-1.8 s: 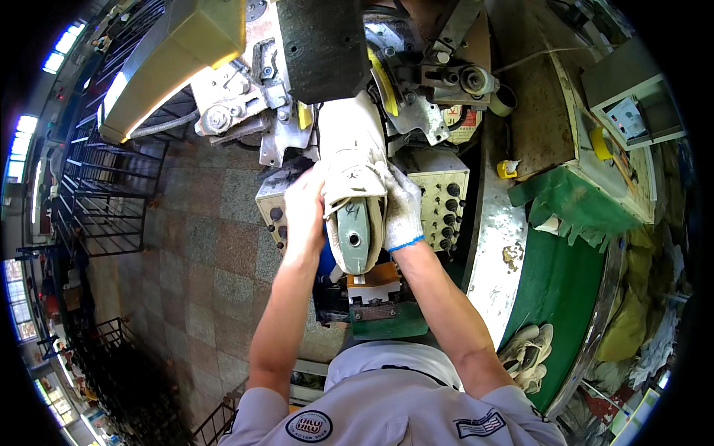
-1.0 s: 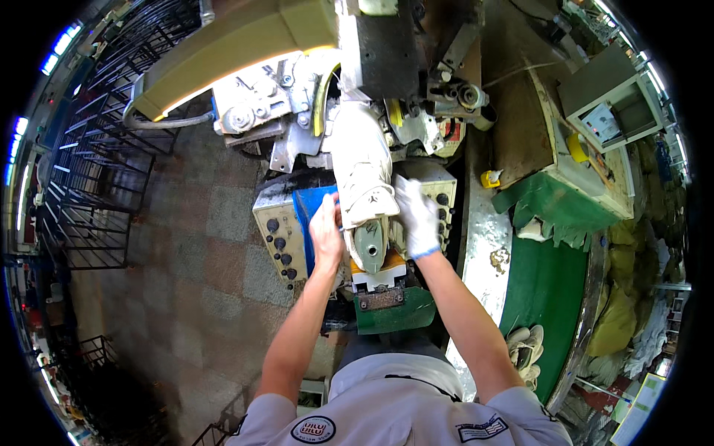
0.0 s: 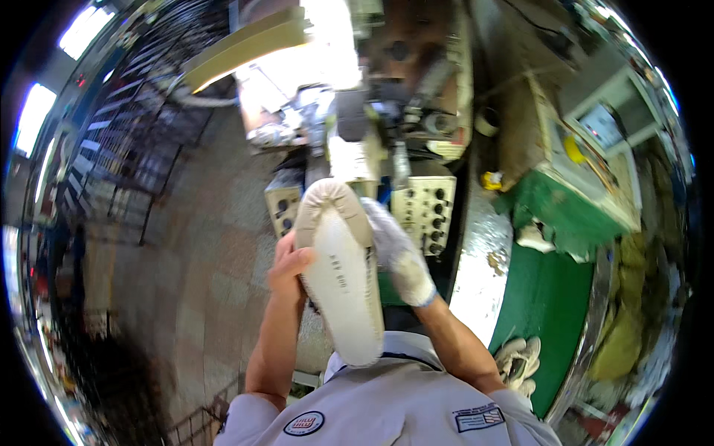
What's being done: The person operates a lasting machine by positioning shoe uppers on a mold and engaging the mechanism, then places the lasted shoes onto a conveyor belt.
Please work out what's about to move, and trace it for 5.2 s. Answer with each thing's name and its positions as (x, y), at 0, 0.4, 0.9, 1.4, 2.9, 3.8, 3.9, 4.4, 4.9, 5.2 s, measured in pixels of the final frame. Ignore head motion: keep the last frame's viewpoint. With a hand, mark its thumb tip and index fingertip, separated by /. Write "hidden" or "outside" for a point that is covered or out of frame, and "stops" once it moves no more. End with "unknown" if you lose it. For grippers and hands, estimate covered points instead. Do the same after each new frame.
beige sneaker on a last: (340, 268) (503, 328) (516, 343) stops
beige sneaker on a last: (355, 156) (355, 156) (320, 186) (346, 172) (333, 253) (345, 252) (334, 254) (447, 265) (524, 365) (525, 362)
beige sneaker on a last: (535, 237) (535, 237) (535, 244) (491, 257) (354, 165) (351, 173) (351, 173) (351, 173) (325, 174) (327, 194)
left hand: (302, 254)/(322, 225) (339, 192)/(326, 174) (316, 186)/(298, 170) (352, 196)/(337, 182) (335, 169)/(352, 177) (357, 260)/(343, 240) (346, 268)/(326, 247) (365, 245)/(371, 249) (324, 167)/(306, 152) (344, 180)/(325, 163)
right hand: (395, 253)/(371, 210) (518, 294)/(515, 304) (524, 237)/(522, 247) (496, 264)/(478, 259) (377, 159)/(369, 163) (448, 228)/(441, 221) (460, 233)/(455, 223) (471, 245)/(438, 233) (537, 350)/(534, 363) (561, 284)/(559, 297)

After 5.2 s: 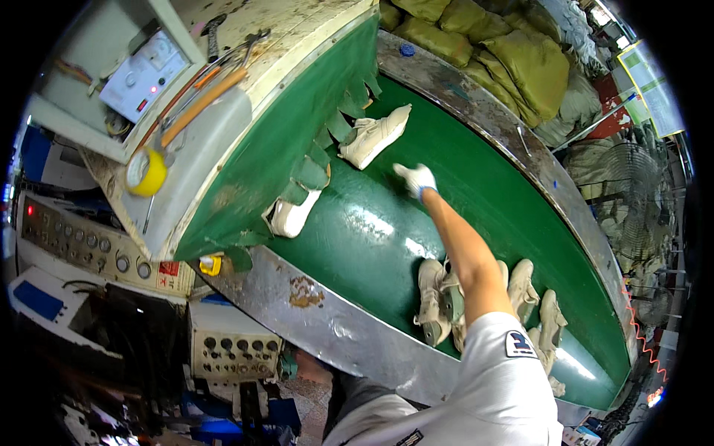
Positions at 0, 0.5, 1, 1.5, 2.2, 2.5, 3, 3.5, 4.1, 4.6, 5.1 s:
beige sneaker on a last: (200, 438) (224, 428) (245, 417) (245, 417) (248, 412) (249, 410) (251, 406) outside (348, 337) (428, 267) (428, 267)
beige sneaker on a last: (375, 136) (352, 205) (214, 443) outside outside (178, 443) outside outside outside outside outside
beige sneaker on a last: (292, 212) (292, 212) (292, 212) (292, 212) (292, 212) (292, 212) (292, 212) (292, 212) (292, 212) (315, 218) (261, 400)
left hand: (187, 441)/(177, 441) (195, 426)/(183, 423) (195, 440)/(191, 426) (168, 441)/(167, 435) (186, 436)/(185, 424) (192, 427)/(189, 413) (251, 420)/(247, 422) outside outside outside (201, 444)/(191, 442)
right hand: (395, 167)/(416, 166) (357, 217)/(346, 203) (226, 424)/(222, 410) (176, 435)/(172, 420) (172, 422)/(174, 418) (176, 419)/(179, 413) (214, 408)/(212, 395) outside/(227, 422) (308, 335)/(321, 331) (304, 215)/(350, 204) (286, 354)/(265, 358)

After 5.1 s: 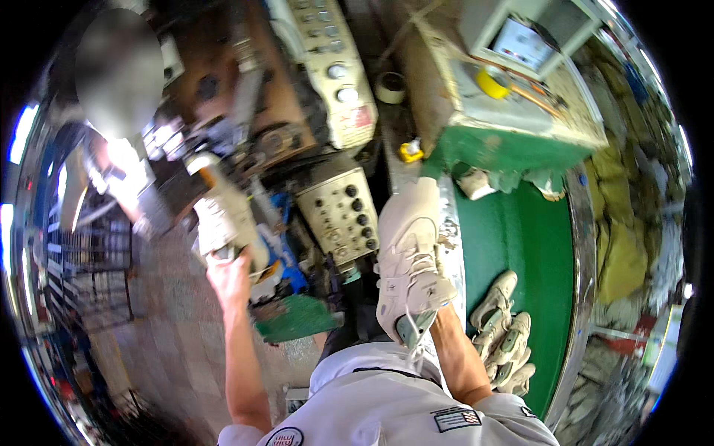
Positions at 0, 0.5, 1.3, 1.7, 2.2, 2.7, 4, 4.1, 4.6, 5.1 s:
beige sneaker on a last: (226, 223) (188, 305) (188, 305) (188, 305) (275, 329) (184, 337) (514, 329) stops
beige sneaker on a last: (409, 262) (241, 262) (227, 223) (230, 223) (232, 229) (232, 229) hidden hidden (220, 239) (215, 283)
beige sneaker on a last: (475, 184) (475, 184) (475, 184) (475, 184) (475, 184) (475, 184) (473, 196) (480, 207) (373, 257) (259, 238)
left hand: (247, 248)/(229, 237) (214, 248)/(219, 228) (218, 220)/(239, 216) (221, 220)/(245, 213) (298, 305)/(304, 299) (236, 349)/(195, 329) (229, 236)/(216, 232) (227, 239)/(216, 234) (225, 292)/(217, 269) (222, 227)/(219, 217)
right hand: (432, 252)/(427, 240) (269, 240)/(263, 229) (252, 194)/(251, 193) (252, 193)/(251, 203) (359, 241)/(358, 233) (290, 324)/(299, 281) (468, 187)/(487, 206) (482, 200)/(485, 204) (396, 244)/(379, 242) (263, 218)/(263, 206)

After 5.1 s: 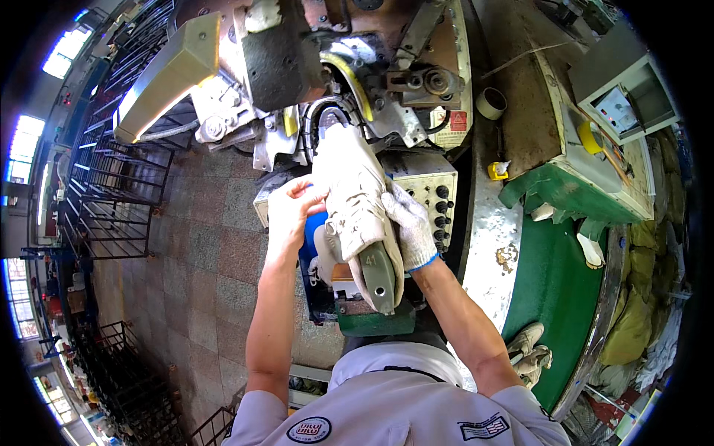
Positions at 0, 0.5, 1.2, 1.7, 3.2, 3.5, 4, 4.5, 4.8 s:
beige sneaker on a last: (325, 251) (325, 251) (330, 253) (331, 254) (542, 345) (541, 349) (539, 355) stops
beige sneaker on a last: (357, 212) (344, 186) (352, 189) (362, 180) stops
beige sneaker on a last: (590, 250) (590, 250) (590, 250) (590, 250) (590, 250) (590, 250) (580, 251) (500, 262) (401, 236)
left hand: (325, 189)/(318, 177) (316, 180)/(335, 180) (325, 184)/(341, 179) (343, 259)/(325, 246) (393, 198)/(367, 195) (347, 208)/(331, 211) (293, 241)/(283, 242) (449, 215)/(443, 210) (358, 206)/(353, 199)
right hand: (386, 194)/(378, 181) (366, 162)/(358, 158) (372, 164)/(359, 176) (466, 245)/(453, 237) (543, 333)/(546, 339) (572, 278)/(567, 288) (582, 250)/(575, 248) (508, 258)/(489, 246) (420, 220)/(406, 207)

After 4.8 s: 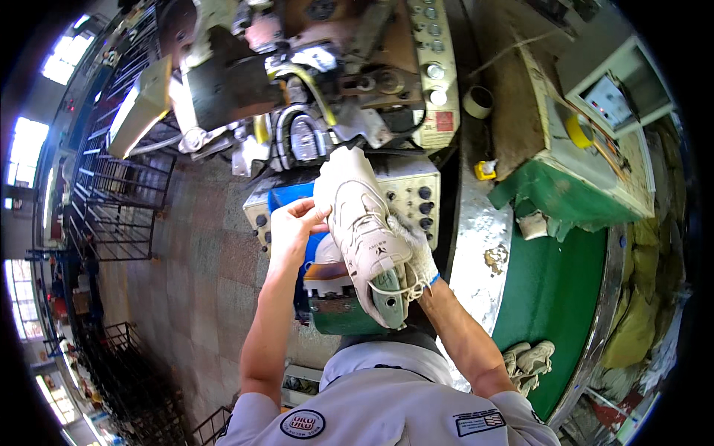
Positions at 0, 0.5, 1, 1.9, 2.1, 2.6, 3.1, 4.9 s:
beige sneaker on a last: (325, 254) (325, 254) hidden hidden (333, 259) (293, 301) (484, 313) (506, 342)
beige sneaker on a last: (363, 234) (309, 184) (311, 188) (309, 197) stops
beige sneaker on a last: (532, 225) (532, 225) (532, 225) (532, 225) (532, 225) (532, 225) (532, 225) (315, 202)
left hand: (327, 207)/(325, 200) (292, 185)/(301, 180) (291, 180)/(311, 180) (342, 271)/(325, 258) (340, 270)/(326, 259) (264, 308)/(275, 297) (444, 274)/(440, 259) (283, 172)/(281, 164)
right hand: (388, 220)/(377, 208) (337, 169)/(331, 166) (341, 173)/(328, 175) (447, 244)/(442, 239) (446, 257)/(441, 251) (353, 271)/(319, 245) (512, 292)/(502, 274) (340, 191)/(338, 177)

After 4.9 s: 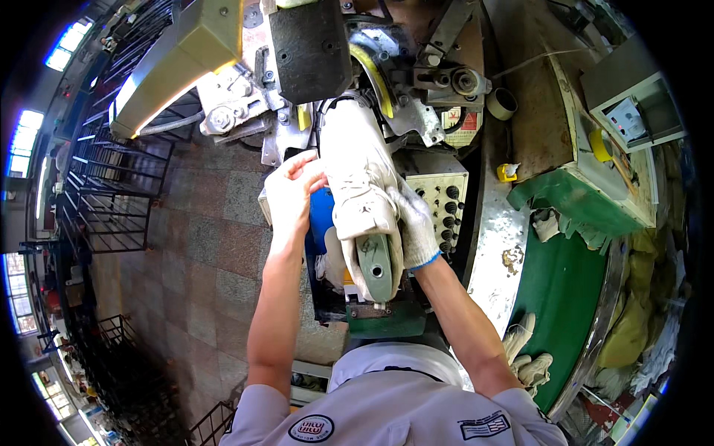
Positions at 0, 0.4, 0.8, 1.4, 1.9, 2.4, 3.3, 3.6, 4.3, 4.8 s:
beige sneaker on a last: (331, 259) (331, 259) (333, 261) (335, 263) (407, 335) (542, 363) (527, 367) (527, 367) hidden hidden
beige sneaker on a last: (359, 201) (352, 188) (353, 186) (351, 183) (351, 183) (312, 191) (338, 190) (326, 203) (331, 310) (331, 310)
beige sneaker on a last: (546, 226) (546, 226) (546, 226) (546, 226) (546, 226) (546, 226) (510, 285) (431, 266) (352, 183) (356, 185)
left hand: (322, 165)/(316, 156) (332, 188)/(346, 180) (337, 189)/(350, 178) (351, 262)/(331, 250) (381, 299)/(376, 262) (310, 196)/(287, 182) (351, 215)/(334, 191) (316, 252)/(302, 207) (323, 166)/(311, 153) (328, 174)/(349, 177)
right hand: (391, 191)/(382, 174) (378, 173)/(367, 167) (378, 174)/(368, 171) (483, 252)/(474, 239) (431, 285)/(392, 254) (546, 332)/(544, 343) (533, 282)/(515, 263) (466, 260)/(441, 232) (382, 158)/(369, 153) (378, 161)/(366, 171)

